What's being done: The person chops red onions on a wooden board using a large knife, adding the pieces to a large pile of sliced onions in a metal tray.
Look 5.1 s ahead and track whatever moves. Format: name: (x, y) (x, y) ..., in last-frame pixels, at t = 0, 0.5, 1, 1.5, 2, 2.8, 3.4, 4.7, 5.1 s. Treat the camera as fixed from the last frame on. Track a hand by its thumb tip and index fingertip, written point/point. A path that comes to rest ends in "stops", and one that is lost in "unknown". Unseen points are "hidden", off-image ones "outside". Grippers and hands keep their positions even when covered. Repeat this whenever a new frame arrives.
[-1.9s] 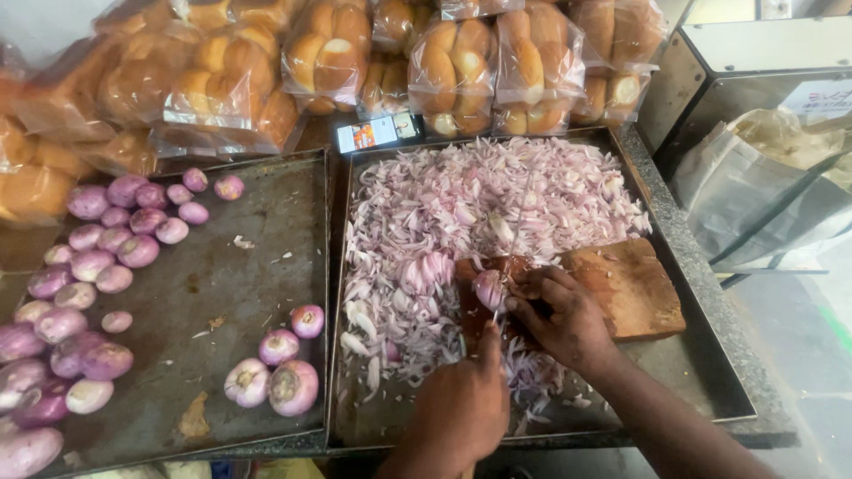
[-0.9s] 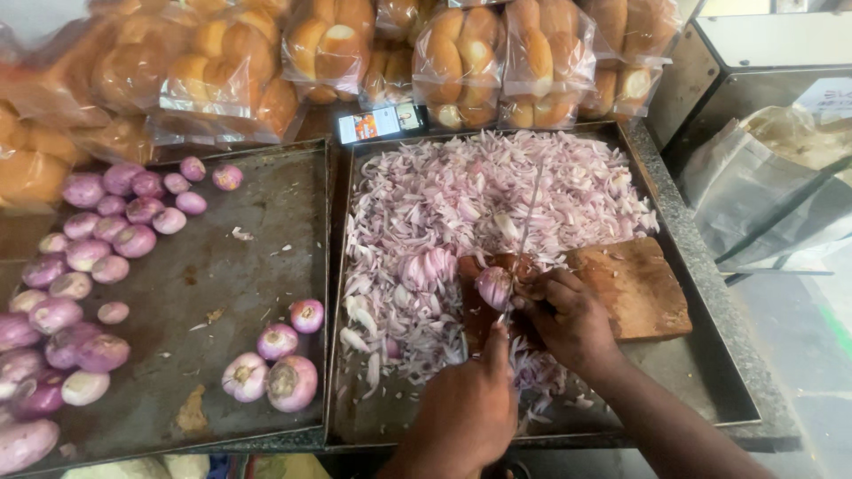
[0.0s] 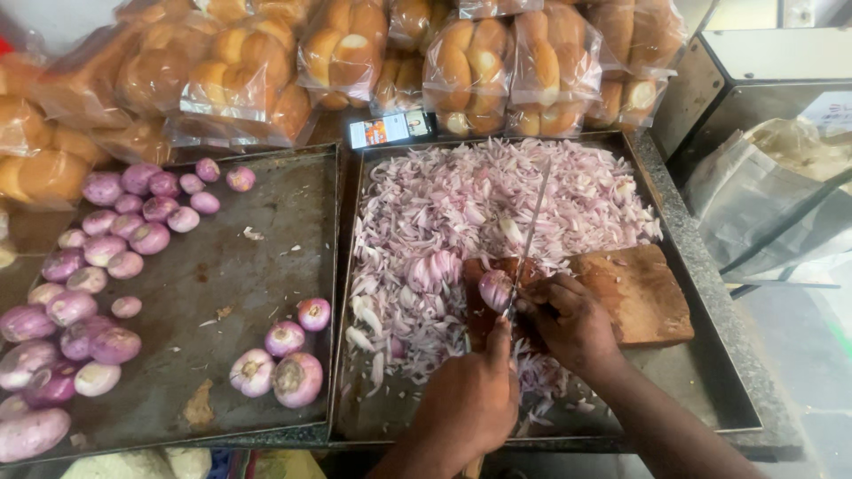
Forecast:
large knife with wooden handle: (511, 303) (496, 286) (486, 306) (476, 336) (490, 300) (441, 266) (456, 269) (486, 285) (500, 321)
small peeled red onion: (498, 289) (502, 293) (501, 292) (497, 292) (494, 287) (557, 309) (580, 296) (524, 287) (523, 291)
red onion half: hidden hidden hidden hidden hidden (577, 287) hidden (639, 249) (639, 249)
left hand: (512, 374)/(496, 323) (489, 374)/(478, 319) (480, 385)/(469, 326) (457, 415)/(456, 357) (475, 373)/(474, 318) (446, 344)/(429, 312) (461, 345)/(444, 311) (482, 370)/(468, 328) (490, 392)/(484, 337)
right hand: (522, 306)/(530, 296) (520, 309)/(531, 283) (513, 312)/(524, 278) (506, 314)/(517, 283) (496, 321)/(519, 282) (588, 315)/(587, 281) (594, 302)/(563, 268) (526, 308)/(518, 278) (519, 300)/(525, 284)

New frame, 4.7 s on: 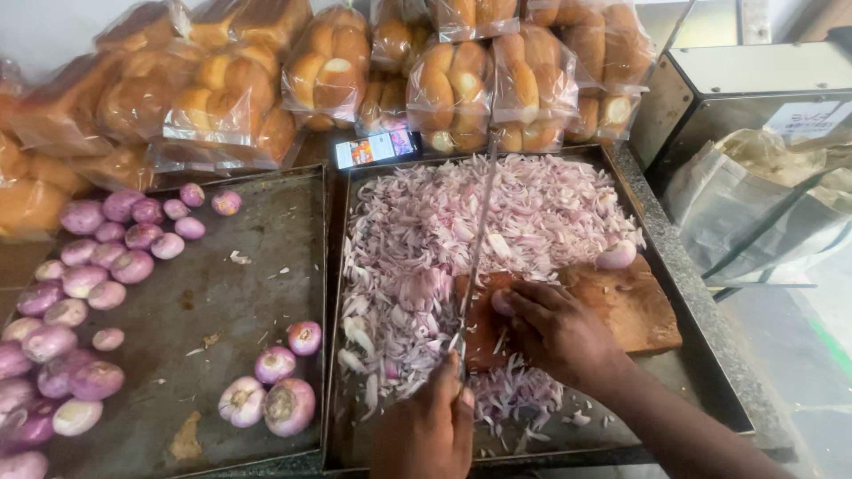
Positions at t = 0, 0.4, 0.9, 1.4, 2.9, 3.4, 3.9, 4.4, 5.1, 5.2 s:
large knife with wooden handle: (467, 303) (483, 339) (490, 332) (492, 326) (504, 318) (508, 314) (510, 313) (514, 312) (487, 335) (464, 326)
small peeled red onion: (506, 302) (506, 306) (504, 304) (501, 304) (498, 299) (498, 297) (495, 299) (493, 297) (476, 294) (452, 287)
red onion half: (616, 255) (616, 255) (616, 255) (616, 255) (616, 255) (616, 255) (616, 255) (616, 255) (564, 281) (517, 316)
left hand: (468, 390)/(452, 348) (477, 413)/(469, 356) (497, 404)/(481, 348) (491, 402)/(479, 338) (509, 395)/(492, 332) (507, 389)/(495, 326) (509, 385)/(493, 325) (521, 378)/(503, 319) (486, 405)/(466, 355) (470, 404)/(450, 335)
right hand: (509, 323)/(499, 294) (502, 315)/(507, 299) (510, 314)/(516, 305) (514, 319)/(517, 301) (522, 315)/(521, 303) (522, 315)/(525, 301) (524, 320)/(525, 307) (521, 319)/(525, 305) (555, 301)/(558, 270) (514, 336)/(513, 304)

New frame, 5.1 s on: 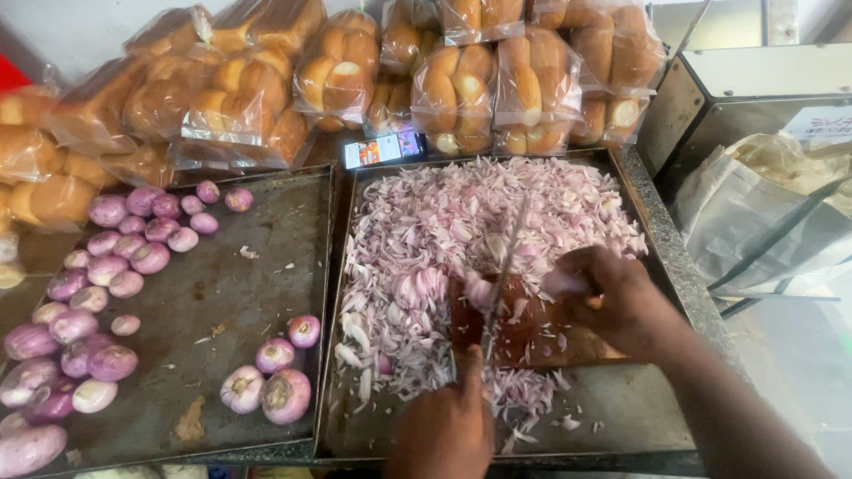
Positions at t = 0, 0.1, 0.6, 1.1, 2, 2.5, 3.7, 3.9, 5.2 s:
large knife with wooden handle: (489, 333) (464, 322) (485, 331) (489, 324) (500, 319) (503, 315) (507, 317) (513, 318) (500, 315)
small peeled red onion: (478, 291) (453, 283) stops
red onion half: (564, 282) (515, 314) (507, 309) (506, 309) (508, 307) (512, 309) (497, 308) (498, 305) (495, 297)
left hand: (483, 400)/(468, 351) (465, 398)/(449, 330) (487, 408)/(474, 342) (486, 400)/(478, 331) (498, 394)/(489, 328) (498, 392)/(490, 327) (500, 389)/(495, 324) (510, 383)/(501, 320) (501, 372)/(489, 324)
right hand: (559, 302)/(564, 272) (516, 335)/(518, 303) (515, 324)/(514, 305) (519, 329)/(518, 311) (520, 334)/(520, 315) (525, 335)/(525, 316) (523, 338)/(526, 316) (525, 341)/(527, 317) (526, 332)/(521, 312)

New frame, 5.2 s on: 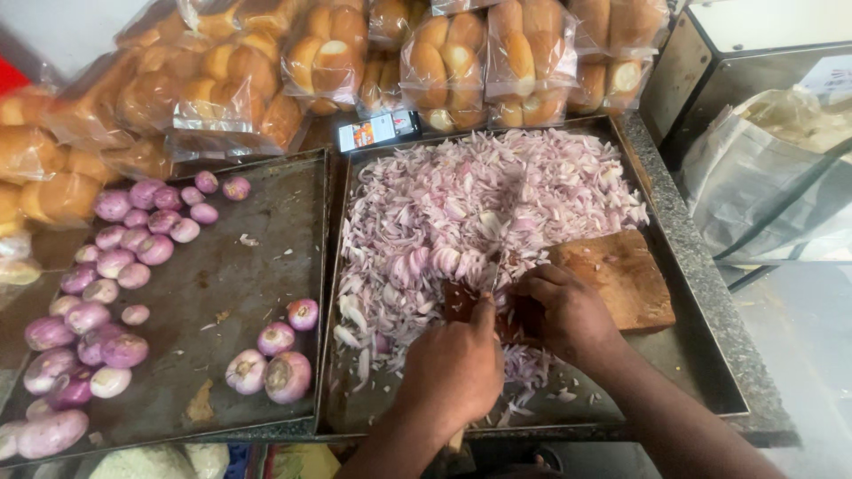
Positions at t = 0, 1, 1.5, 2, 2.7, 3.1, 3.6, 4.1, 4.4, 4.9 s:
large knife with wooden handle: (490, 290) (408, 291) (272, 312) (205, 335) (173, 348) (387, 263) (467, 308) (475, 329) (476, 306) (476, 284)
large peeled red onion: (288, 377) (288, 377) (278, 377) (268, 377) (276, 371) (486, 294) (493, 307) (499, 297) stops
left hand: (492, 346)/(480, 300) (414, 350)/(396, 313) (311, 392)/(288, 362) (248, 395)/(221, 373) (239, 394)/(223, 372) (381, 393)/(365, 355) (467, 402)/(450, 337) (478, 421)/(456, 354) (483, 382)/(463, 324) (477, 366)/(459, 314)
right hand: (518, 306)/(512, 286) (501, 370)/(498, 309) (450, 283)/(438, 231) (275, 363)/(257, 331) (284, 404)/(276, 352) (489, 318)/(495, 269) (510, 335)/(509, 293) (513, 317)/(514, 284) stops

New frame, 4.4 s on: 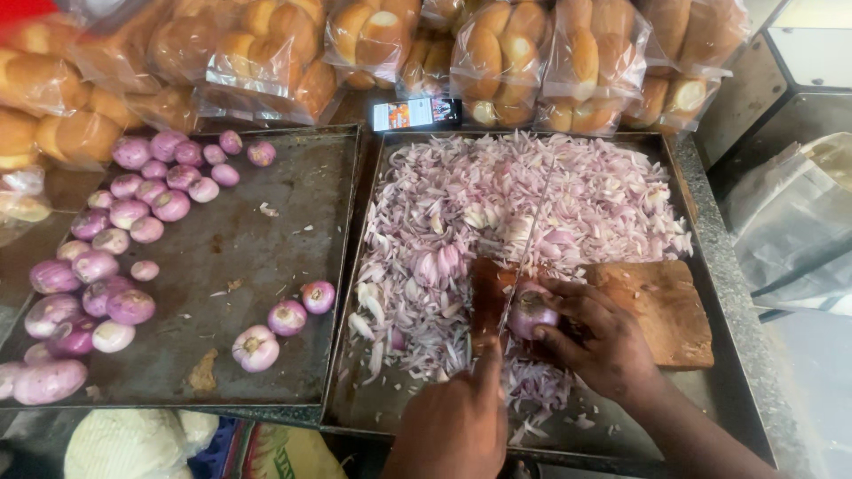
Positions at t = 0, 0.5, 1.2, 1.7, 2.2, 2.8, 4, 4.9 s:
large knife with wooden handle: (503, 319) (508, 297) (505, 333) (516, 301) (514, 310) (513, 318) (504, 319) (504, 323)
left hand: (503, 401)/(487, 337) (500, 385)/(485, 325) (502, 431)/(488, 360) (510, 393)/(496, 333) (511, 394)/(496, 329) (509, 394)/(498, 332) (491, 382)/(487, 356) (488, 394)/(488, 365)

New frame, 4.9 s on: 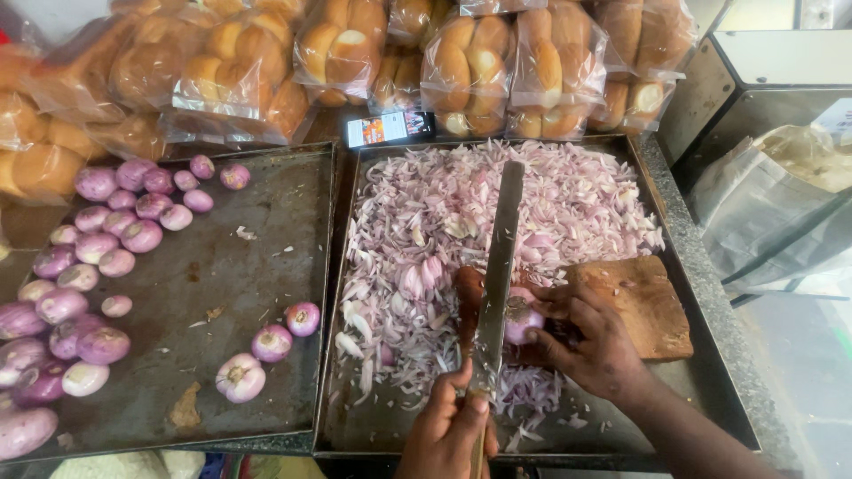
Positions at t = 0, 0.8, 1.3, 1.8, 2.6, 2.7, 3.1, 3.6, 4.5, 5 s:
large knife with wooden handle: (490, 330) (498, 318) (485, 299) (492, 336) (508, 314) (506, 327) (505, 318) (510, 310) (508, 319) (463, 305)
left hand: (478, 403)/(477, 373) (483, 381)/(485, 359) (469, 383)/(474, 348) (480, 403)/(477, 377) (501, 358)/(504, 341) (496, 380)/(499, 360) (500, 375)/(500, 347) (501, 367)/(499, 345) (494, 376)/(499, 341) (465, 401)/(447, 354)
right hand: (530, 338)/(538, 309) (530, 340)/(540, 313) (533, 338)/(550, 316) (535, 338)/(541, 313) (537, 340)/(545, 321) (537, 337)/(543, 319) (534, 339)/(540, 319) (533, 339)/(540, 322) (531, 335)/(540, 320) (527, 334)/(533, 281)

